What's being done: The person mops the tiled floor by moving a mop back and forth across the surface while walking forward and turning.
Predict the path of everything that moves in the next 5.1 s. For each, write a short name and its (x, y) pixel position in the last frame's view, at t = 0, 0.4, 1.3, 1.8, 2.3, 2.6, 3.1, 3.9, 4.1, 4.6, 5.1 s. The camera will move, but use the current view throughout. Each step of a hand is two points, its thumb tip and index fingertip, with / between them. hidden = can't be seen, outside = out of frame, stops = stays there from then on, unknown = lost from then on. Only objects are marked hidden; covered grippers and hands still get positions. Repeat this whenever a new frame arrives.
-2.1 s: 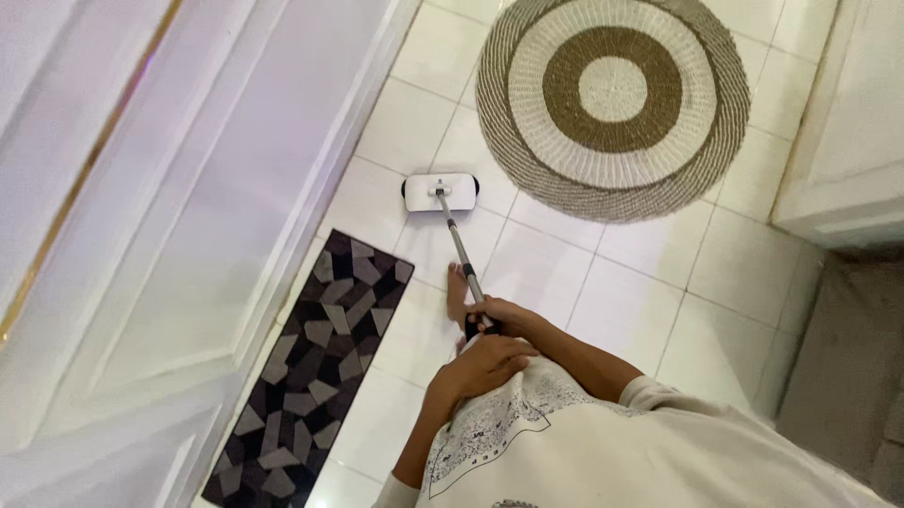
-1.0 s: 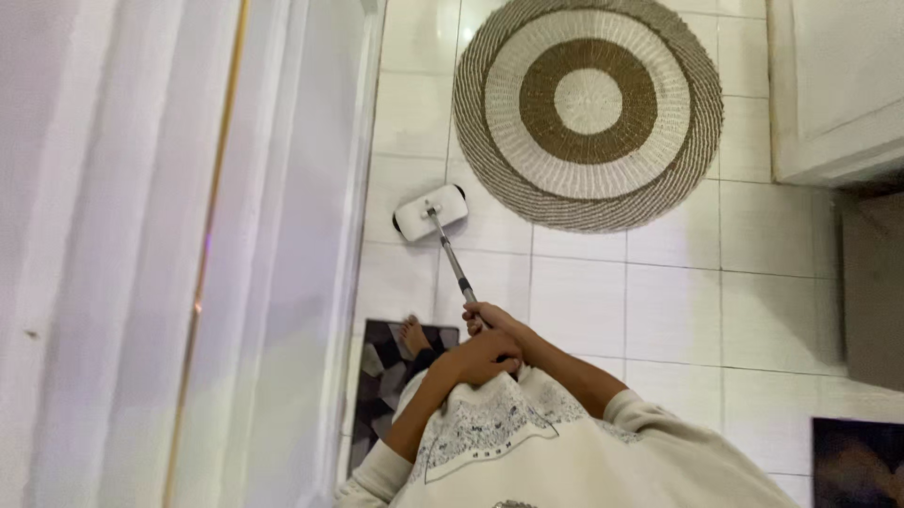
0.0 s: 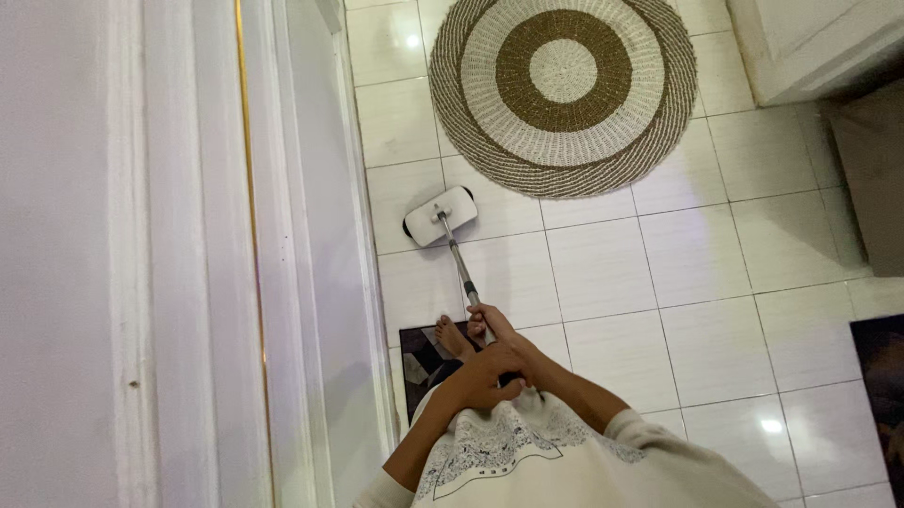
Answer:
white flat mop with metal handle: (442, 217) (465, 236) (586, 239) (596, 193) (628, 147) (680, 126) (773, 99) (838, 10) outside outside outside
left hand: (520, 389)/(524, 386) (536, 392)/(535, 384) (547, 416)/(547, 414) (530, 358)/(525, 354) (546, 305)/(547, 303) (614, 280)/(621, 284) (731, 264)/(728, 267) (779, 184)/(777, 185) (805, 169)/(796, 168) (900, 185)/(889, 184) outside
right hand: (470, 306)/(480, 312) (482, 302)/(489, 309) (545, 313)/(541, 313) (547, 277)/(543, 280) (560, 236)/(558, 240) (607, 217)/(606, 221) (707, 195)/(703, 199) (762, 122)/(752, 127) (773, 117)/(765, 124) (841, 122)/(831, 132) (863, 141)/(861, 149)

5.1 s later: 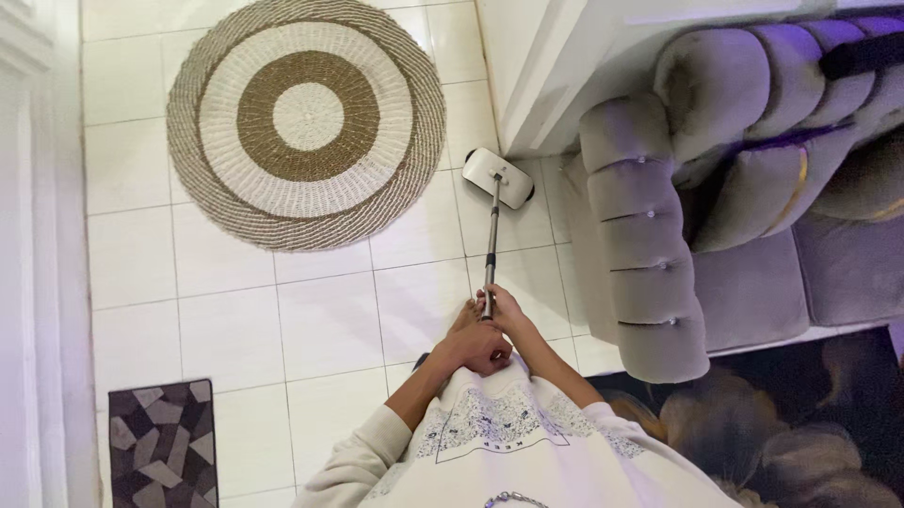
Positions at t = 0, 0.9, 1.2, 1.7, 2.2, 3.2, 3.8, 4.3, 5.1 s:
white flat mop with metal handle: (497, 179) (493, 340) (531, 329) (617, 258) (618, 239) (612, 461) (578, 359) (554, 302) (513, 469)
left hand: (496, 364)/(491, 362) outside outside/(599, 502) (676, 422)/(672, 416) (648, 422)/(631, 385) outside outside (600, 473)/(595, 454) outside
right hand: (482, 281)/(477, 289) (485, 370)/(490, 375) (515, 355)/(521, 363) (589, 306)/(591, 311) (599, 329)/(594, 330) outside (591, 444)/(586, 448) (552, 381)/(547, 391) outside

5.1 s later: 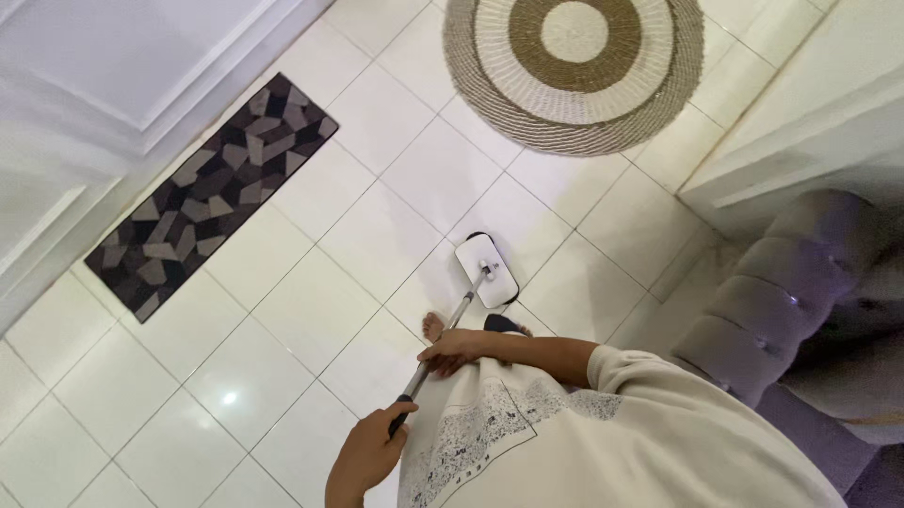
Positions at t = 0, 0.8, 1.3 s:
white flat mop with metal handle: (486, 271) (471, 181) (479, 103)
left hand: (403, 431)/(413, 407) (420, 342)/(422, 328) (421, 248)/(423, 233)
right hand: (419, 359)/(431, 371) (426, 279)/(431, 288) (434, 196)/(434, 201)

